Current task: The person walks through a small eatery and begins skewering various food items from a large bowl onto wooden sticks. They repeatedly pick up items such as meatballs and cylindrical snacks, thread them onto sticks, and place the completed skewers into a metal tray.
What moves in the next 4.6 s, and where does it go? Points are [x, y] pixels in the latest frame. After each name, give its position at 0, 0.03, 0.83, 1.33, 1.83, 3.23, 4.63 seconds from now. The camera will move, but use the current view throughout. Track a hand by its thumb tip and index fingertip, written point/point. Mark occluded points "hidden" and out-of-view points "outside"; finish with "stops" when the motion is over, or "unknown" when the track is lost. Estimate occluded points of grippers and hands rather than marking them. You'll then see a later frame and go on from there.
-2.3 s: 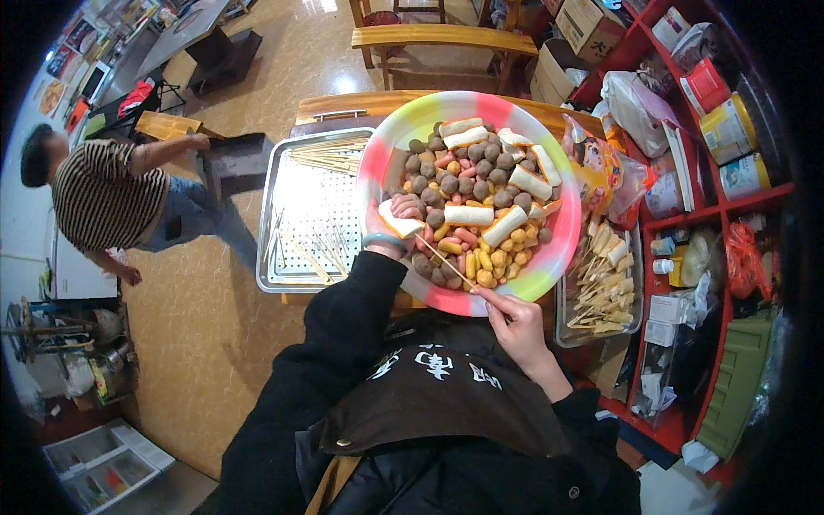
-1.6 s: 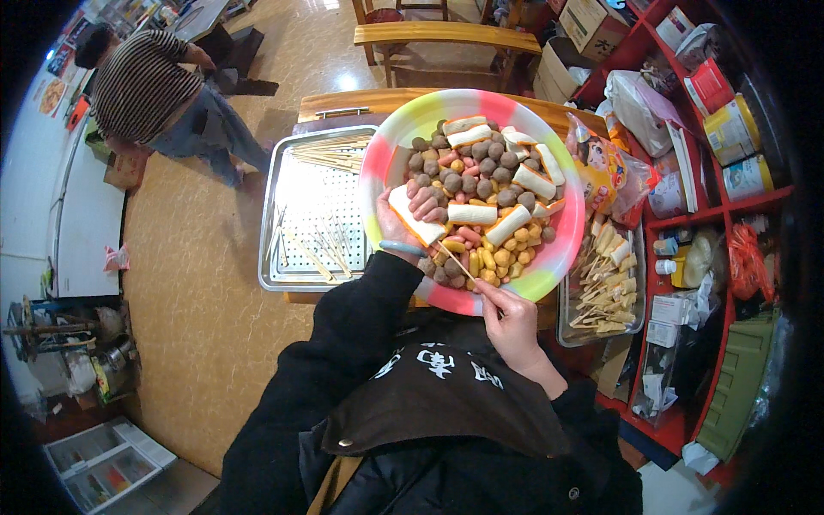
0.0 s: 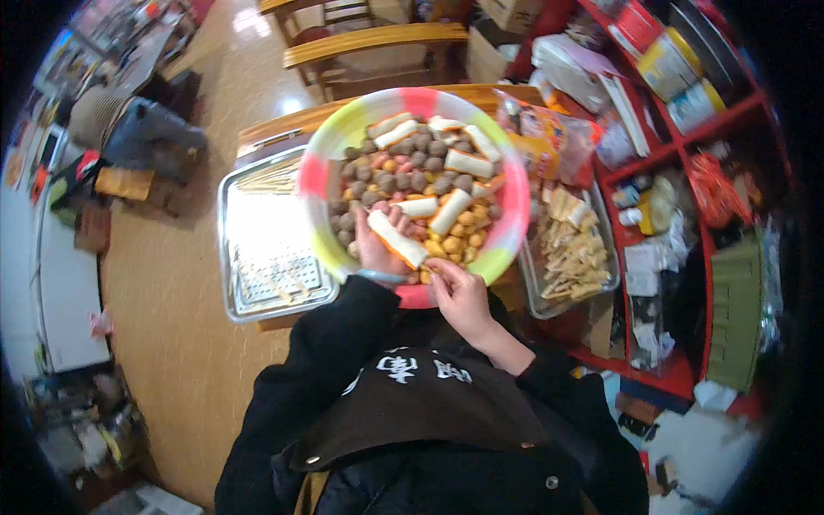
wooden skewer: hidden hidden hidden hidden [266, 262] [537, 205] [532, 206]
left hand: [358, 207]/[382, 209] [360, 207]/[387, 202] [273, 286]/[273, 283] [292, 262]/[287, 265] [272, 266]/[271, 269] [487, 201]/[492, 187] [489, 232]/[484, 231]
right hand: [437, 274]/[432, 264] [441, 271]/[436, 264] [577, 225]/[572, 228] [522, 216]/[516, 221] [459, 236]/[455, 239] [541, 250]/[535, 236] [536, 244]/[530, 233]

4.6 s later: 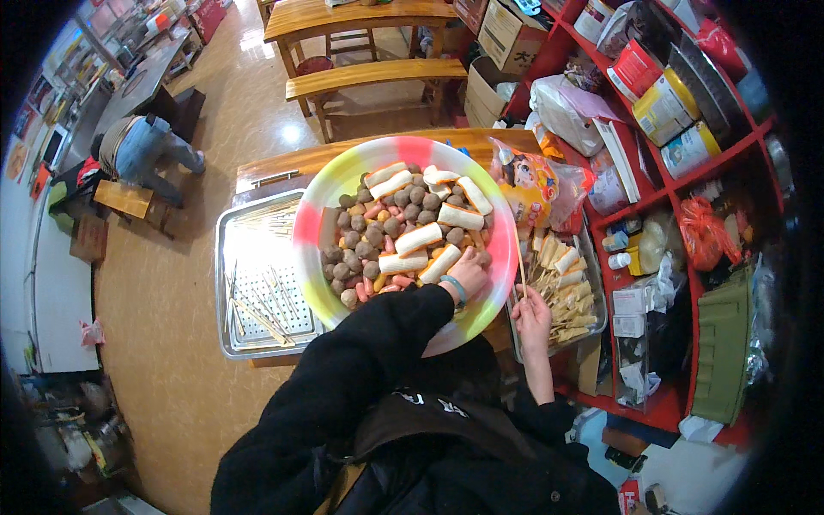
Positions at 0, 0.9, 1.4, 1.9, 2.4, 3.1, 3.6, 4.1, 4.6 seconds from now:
wooden skewer: [520, 260] [394, 320] [392, 317] [408, 316] [412, 325] [447, 302] hidden hidden hidden
beige tofu-skin roll: hidden [343, 271] [346, 275] [375, 283] [386, 296] [424, 276] [553, 252] hidden hidden
left hand: [478, 281]/[474, 280] [318, 247]/[339, 246] [321, 253]/[337, 254] [343, 260]/[368, 260] [351, 262]/[369, 268] [349, 261]/[378, 252] [246, 299]/[248, 289] [267, 264]/[265, 257] [293, 211]/[286, 203]
right hand: [522, 297]/[517, 286] [439, 344]/[432, 332] [438, 349]/[427, 334] [435, 344]/[426, 327] [434, 345]/[421, 327] [461, 309]/[458, 298] [557, 263]/[555, 265] [551, 265]/[555, 254] [559, 305]/[559, 296]

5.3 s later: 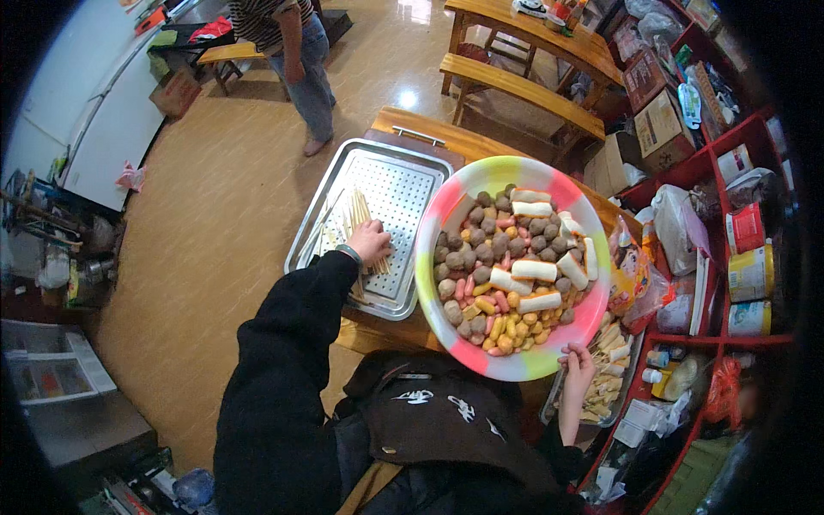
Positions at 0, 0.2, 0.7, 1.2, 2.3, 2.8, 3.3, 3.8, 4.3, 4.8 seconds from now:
bunch of wooden skewers: [366, 232] [355, 244] [358, 252] stops
wooden skewer: hidden hidden [399, 258] [481, 323] [548, 327] [495, 313] [495, 314] [494, 311] [498, 326] [502, 329]
white roll with orange edge: [533, 270] [533, 270] [533, 270] [533, 270] [508, 245] [457, 249] [460, 249] [465, 249] [480, 254] [483, 266]
left hand: [388, 252]/[383, 244] [380, 278]/[378, 271] [403, 264]/[396, 264] [476, 331]/[475, 328] [506, 238]/[517, 231] [437, 213]/[453, 237] [442, 215]/[459, 235] [443, 212]/[462, 235] [462, 213]/[493, 225] [473, 221]/[477, 236]
right hand: [572, 352]/[569, 346] [565, 346]/[561, 341] [556, 339]/[552, 333] [483, 344]/[487, 321] [547, 360]/[550, 337] [518, 369]/[517, 349] stops

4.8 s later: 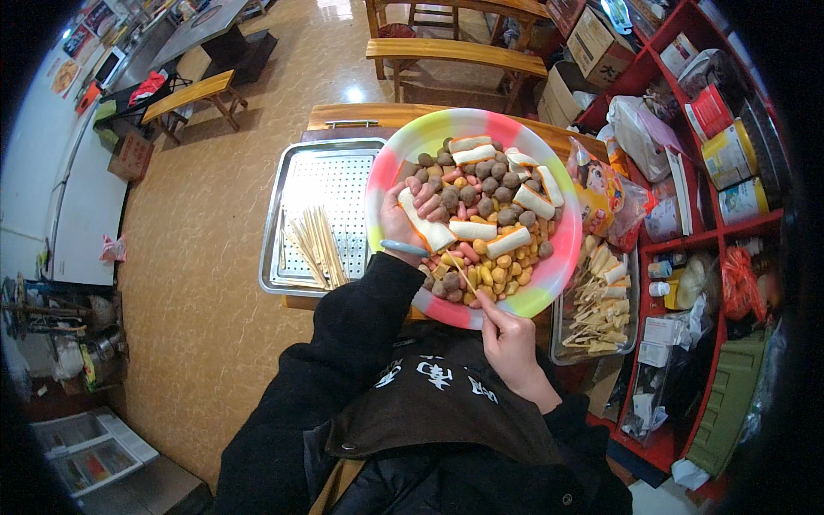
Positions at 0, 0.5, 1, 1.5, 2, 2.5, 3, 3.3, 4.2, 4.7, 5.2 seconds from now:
wooden skewer: [465, 277] [471, 278] [480, 277] [486, 278] [598, 280] hidden hidden hidden hidden hidden hidden
white roll with orange edge: [426, 220] [440, 227] [459, 234] [467, 244] [613, 254] hidden hidden hidden hidden hidden hidden
wooden skewer: hidden hidden hidden hidden hidden hidden hidden [299, 238] [583, 264] [609, 274] [602, 280]
left hand: [404, 181]/[410, 193] [422, 183]/[428, 199] [441, 191]/[449, 204] [445, 198]/[456, 215] [394, 196]/[411, 187] [266, 254]/[264, 249] [320, 254]/[314, 256] [320, 254]/[317, 259] [474, 234]/[475, 217] [544, 243]/[543, 239] [544, 231]/[542, 225]
right hand: [491, 317]/[483, 295] [490, 317]/[482, 295] [491, 310]/[483, 282] [485, 300]/[484, 277] [592, 289]/[591, 281] [599, 277]/[600, 273] [541, 265]/[537, 254] [518, 275]/[511, 267] [581, 299]/[576, 290] [599, 310]/[597, 299] [595, 315]/[593, 307]

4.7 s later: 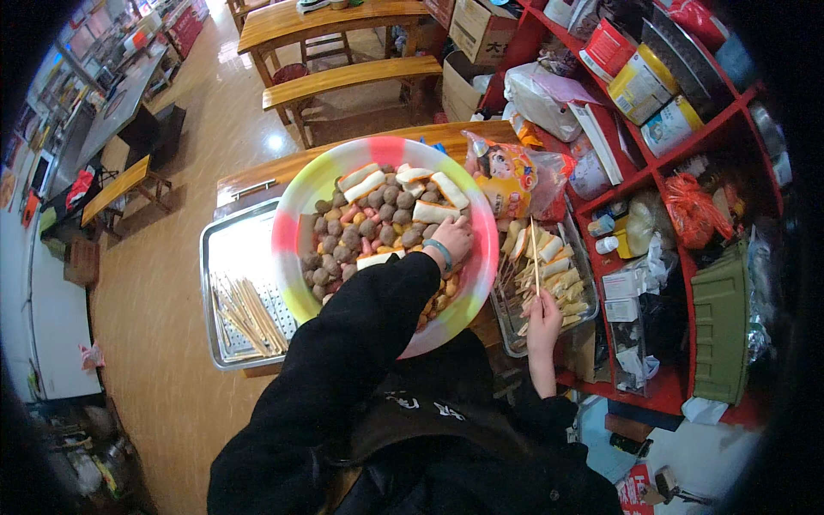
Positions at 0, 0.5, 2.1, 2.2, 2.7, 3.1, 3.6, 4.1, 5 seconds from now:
wooden skewer: [536, 257] [533, 264] [368, 324] [359, 335] [358, 332] [360, 326] [369, 325] [383, 327] hidden
beige tofu-skin roll: hidden hidden [297, 286] [306, 296] [315, 294] [319, 291] [346, 298] [357, 304] [532, 235]
beige tofu-skin roll: hidden hidden [289, 317] [310, 315] stops
left hand: [465, 246]/[463, 242] [464, 232]/[461, 227] [291, 282]/[312, 268] [283, 279]/[305, 277] [290, 281]/[310, 279] [295, 280]/[319, 274] [314, 272]/[328, 271] [327, 279]/[345, 279] [283, 290]/[287, 279]
right hand: [536, 296]/[532, 286] [535, 302]/[532, 293] [413, 346]/[403, 332] [407, 358]/[396, 343] [401, 355]/[392, 342] [389, 346]/[381, 332] [392, 340]/[381, 327] [392, 340]/[383, 324] [535, 250]/[536, 245]

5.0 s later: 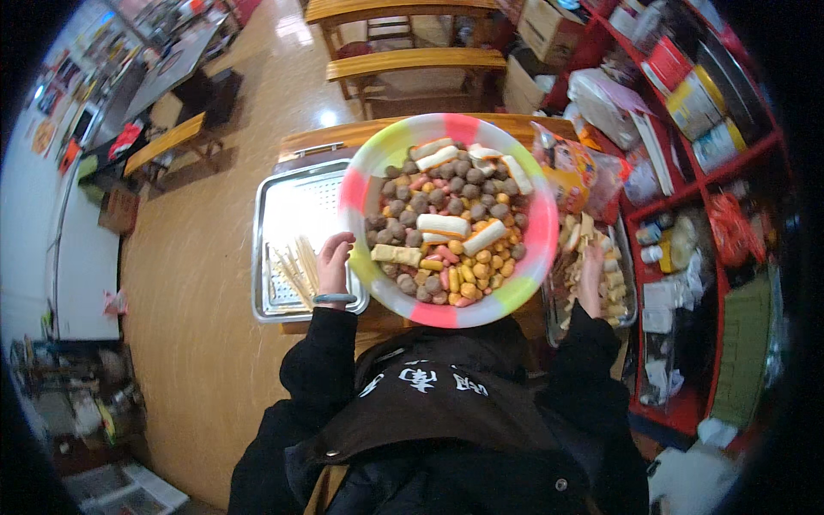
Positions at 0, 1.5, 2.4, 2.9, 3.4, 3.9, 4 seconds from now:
beige tofu-skin roll: [397, 255] [397, 255] [409, 248] [364, 238] [369, 238] [379, 235] [389, 239]
wooden skewer: hidden [298, 273] [474, 236] [422, 274] [424, 272] [434, 275] [442, 279]
left hand: [345, 245]/[349, 235] [317, 289]/[314, 292] [403, 252]/[407, 234] [342, 217]/[361, 220] [346, 219]/[365, 223] [356, 215]/[378, 219] [368, 216]/[393, 221]
right hand: [587, 246]/[588, 242] [489, 270]/[480, 265] [497, 276]/[491, 274] [470, 301]/[462, 290] [468, 298]/[460, 289] stops

